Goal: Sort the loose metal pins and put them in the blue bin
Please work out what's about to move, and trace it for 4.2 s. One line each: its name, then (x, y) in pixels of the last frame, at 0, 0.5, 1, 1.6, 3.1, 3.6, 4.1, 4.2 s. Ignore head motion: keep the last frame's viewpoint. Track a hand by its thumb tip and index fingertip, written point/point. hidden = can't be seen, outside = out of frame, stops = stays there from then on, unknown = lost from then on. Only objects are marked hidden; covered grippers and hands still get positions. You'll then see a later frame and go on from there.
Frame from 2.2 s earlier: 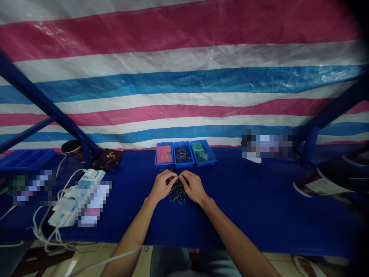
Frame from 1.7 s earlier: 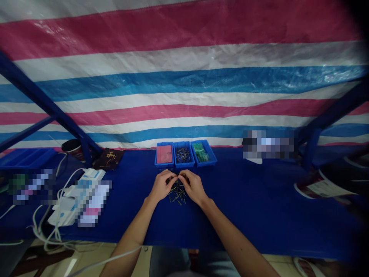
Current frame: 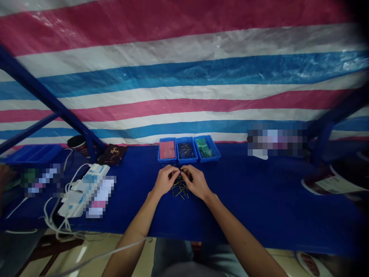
right hand: (183, 173)/(180, 170) (184, 171)/(180, 172) (184, 171)/(181, 173) (185, 170)/(187, 177) (185, 171)/(182, 172) (186, 170)/(184, 173) (186, 169)/(189, 177) (186, 168)/(189, 177)

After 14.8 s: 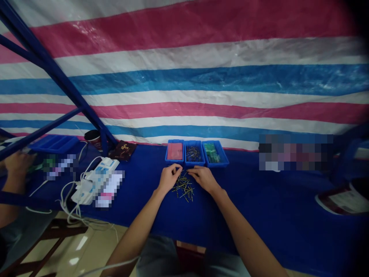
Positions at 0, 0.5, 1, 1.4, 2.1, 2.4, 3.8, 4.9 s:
left hand: (182, 169)/(183, 169) (182, 169)/(183, 170) (183, 170)/(184, 172) (183, 169)/(184, 171) (187, 173)/(187, 175) stops

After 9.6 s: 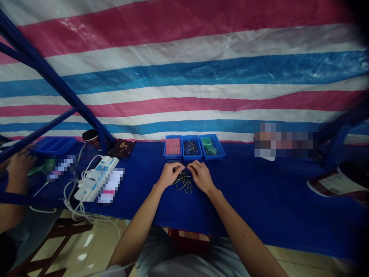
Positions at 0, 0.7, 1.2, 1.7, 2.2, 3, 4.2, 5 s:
thin metal pin: (186, 167) (186, 167) (187, 168) (187, 168) (186, 167) (194, 159) hidden hidden
left hand: (184, 167)/(185, 170) (185, 167)/(185, 170) (185, 167)/(185, 171) (185, 168)/(185, 171) (185, 167)/(184, 171) (182, 164)/(181, 170) (179, 162)/(175, 170) (179, 162)/(176, 171)
right hand: (189, 166)/(186, 169) (190, 166)/(190, 172) (189, 165)/(193, 175) (189, 165)/(192, 174) (189, 166)/(189, 170) (196, 160)/(194, 161) (193, 182)/(188, 175) (195, 179)/(192, 178)

